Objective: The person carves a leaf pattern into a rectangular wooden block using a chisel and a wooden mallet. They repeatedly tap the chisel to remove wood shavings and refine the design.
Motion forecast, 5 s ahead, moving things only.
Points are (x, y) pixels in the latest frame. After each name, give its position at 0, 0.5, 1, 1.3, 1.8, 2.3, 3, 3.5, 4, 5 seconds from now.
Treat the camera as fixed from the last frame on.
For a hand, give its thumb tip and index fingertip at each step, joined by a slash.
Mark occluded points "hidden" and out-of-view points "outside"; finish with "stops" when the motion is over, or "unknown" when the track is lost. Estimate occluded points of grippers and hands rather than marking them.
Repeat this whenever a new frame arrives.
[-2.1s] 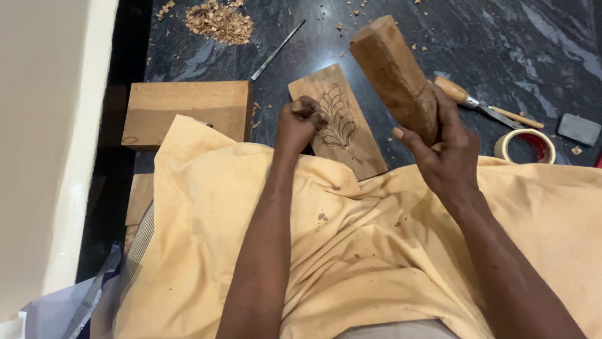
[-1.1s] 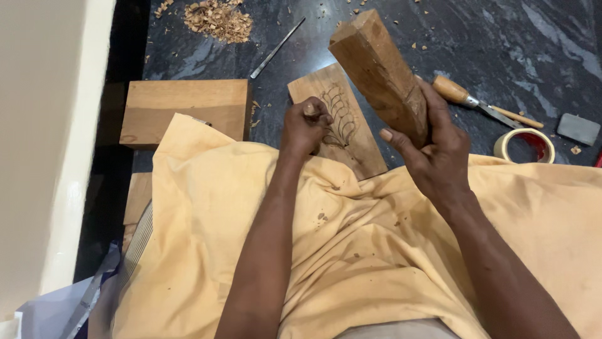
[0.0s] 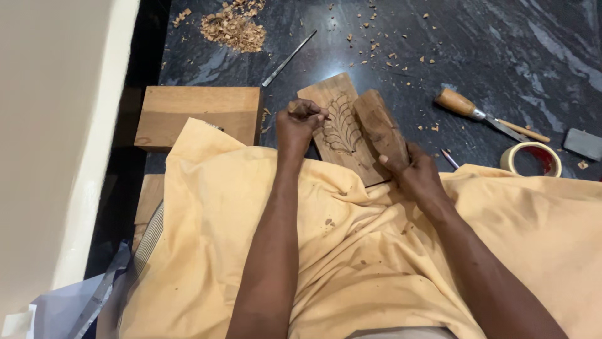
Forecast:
small carving chisel with dark wooden handle: (309, 110) (302, 95) (314, 99) (324, 106) (305, 93) (321, 103) (330, 96) (336, 96) (283, 65) (339, 93)
left hand: (321, 115)/(318, 108) (309, 101)/(311, 98) (324, 107)/(323, 101) (332, 118)/(332, 113) (317, 104)/(317, 99) (327, 119)/(329, 115) (332, 113)/(335, 105) (337, 113)/(340, 109) (298, 76)/(298, 71) (337, 116)/(340, 112)

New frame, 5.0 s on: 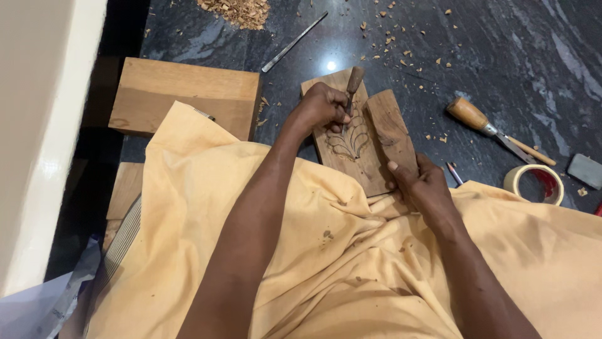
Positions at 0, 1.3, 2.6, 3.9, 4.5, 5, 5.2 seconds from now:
wooden block mallet: (393, 133) (440, 62) (378, 59) (353, 53) (412, 37) (432, 19) (415, 7)
small carving chisel with dark wooden handle: (351, 92) (353, 107) (346, 100) (335, 98) (319, 92) (324, 95) (328, 97)
left hand: (346, 116)/(349, 113) (344, 128)/(350, 122) (340, 122)/(344, 118) (330, 115)/(337, 107) (324, 109)/(325, 106) (328, 114)/(329, 109) (327, 116)/(331, 107)
right hand: (392, 163)/(390, 159) (424, 121)/(453, 77) (410, 97)/(413, 41) (393, 50)/(392, 11) (408, 96)/(436, 40) (408, 66)/(442, 5) (387, 50)/outside

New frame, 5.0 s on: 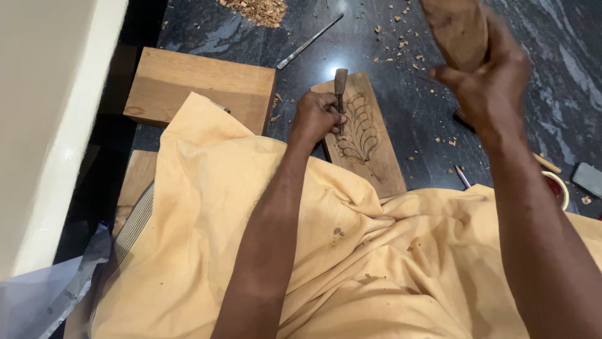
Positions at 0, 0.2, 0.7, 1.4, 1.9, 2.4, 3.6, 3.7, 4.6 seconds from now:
wooden block mallet: (457, 26) (441, 14) (378, 30) (439, 36) (440, 15) (354, 52) (373, 17) (337, 55) (373, 13)
small carving chisel with dark wooden handle: (340, 96) (343, 98) (341, 100) (329, 96) (333, 98) (338, 98) (328, 101) (330, 103) (322, 102)
left hand: (342, 115)/(344, 110) (342, 116)/(346, 107) (336, 112)/(344, 107) (335, 116)/(336, 110) (332, 111)/(339, 110) (335, 117)/(340, 112) (325, 113)/(331, 109) (328, 116)/(329, 111) (331, 117)/(330, 110)
right hand: (429, 72)/(468, 13) (409, 54)/outside (406, 77)/(407, 21) (434, 95)/(467, 34) (406, 48)/outside (394, 66)/(392, 19) (379, 56)/(382, 13) (391, 60)/(369, 23) (378, 47)/(391, 2)

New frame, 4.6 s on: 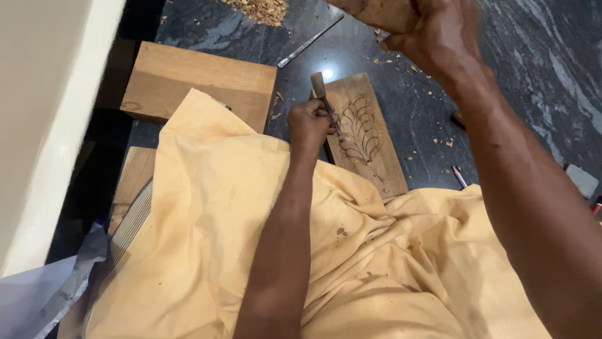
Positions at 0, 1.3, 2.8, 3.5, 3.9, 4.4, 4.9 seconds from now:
wooden block mallet: (380, 10) (415, 26) (449, 144) (440, 146) (441, 146) (449, 142) (496, 134)
small carving chisel with dark wooden handle: (325, 100) (341, 99) (318, 110) (338, 120) (338, 121) (340, 126) (341, 126)
left hand: (334, 115)/(333, 108) (344, 116)/(345, 108) (334, 118)/(336, 113) (347, 132)/(350, 131) stops
right hand: (383, 45)/(398, 0) (417, 74)/(441, 11) (429, 192)/(453, 167) (423, 195)/(445, 165) (424, 195)/(449, 164) (427, 193)/(455, 174) (455, 189)/(496, 164)

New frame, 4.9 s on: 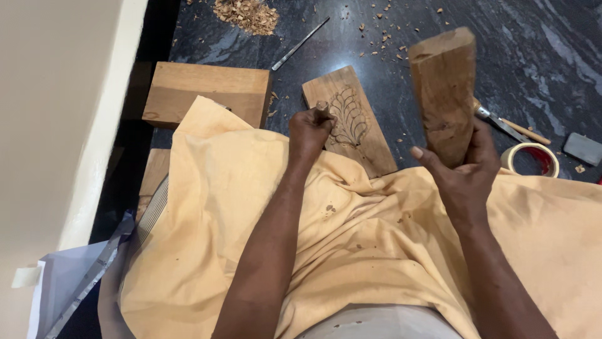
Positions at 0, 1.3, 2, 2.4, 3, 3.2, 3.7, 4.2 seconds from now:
wooden block mallet: (444, 94) (417, 107) (371, 119) (410, 105) (405, 107) (396, 99) (415, 106) (406, 107)
small carving chisel with dark wooden handle: (324, 112) (316, 113) (331, 125) (308, 109) (316, 109) (337, 116) (314, 108) (321, 108)
right hand: (416, 149)/(450, 121) (406, 152)/(438, 126) (383, 153)/(403, 125) (404, 150)/(434, 126) (402, 152)/(430, 127) (391, 145)/(424, 117) (408, 151)/(438, 132) (402, 153)/(431, 130)

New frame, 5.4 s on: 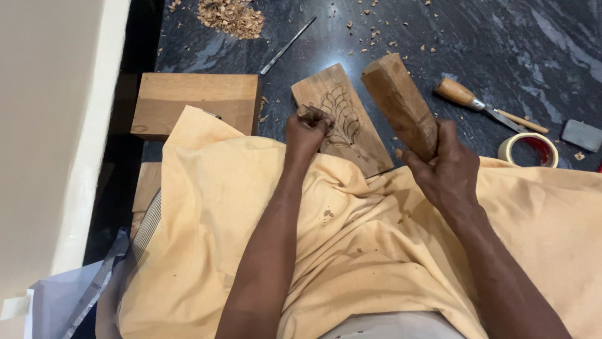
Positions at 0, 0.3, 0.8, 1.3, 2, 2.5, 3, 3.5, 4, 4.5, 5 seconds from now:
wooden block mallet: (401, 105) (398, 102) (357, 116) (395, 97) (381, 95) (376, 94) (351, 118) (394, 135) (394, 121) (393, 118) (390, 114)
small carving chisel with dark wooden handle: (310, 115) (313, 116) (329, 124) (316, 117) (322, 120) (317, 118) (302, 113) (287, 107) (283, 108) (289, 73) (288, 87)
wooden block with carved leaf pattern: (342, 122) (342, 122) (342, 122) (342, 122) (342, 122) (342, 122) (342, 122) (342, 122) (332, 119) (335, 115) (332, 111)
left hand: (327, 121)/(328, 118) (329, 121)/(331, 118) (338, 129)/(335, 129) (333, 123)/(335, 120) (334, 125)/(336, 124) (333, 125)/(333, 121) (337, 126)/(334, 122) (305, 109)/(303, 107) (301, 109)/(301, 106) (303, 80)/(305, 82) (302, 97)/(303, 94)
right hand: (401, 153)/(429, 127) (397, 151)/(426, 126) (378, 151)/(394, 127) (394, 145)/(424, 120) (377, 144)/(407, 116) (378, 141)/(407, 113) (377, 154)/(392, 127) (382, 163)/(386, 160) (376, 149)/(391, 144) (377, 148)/(395, 143) (374, 146)/(393, 140)

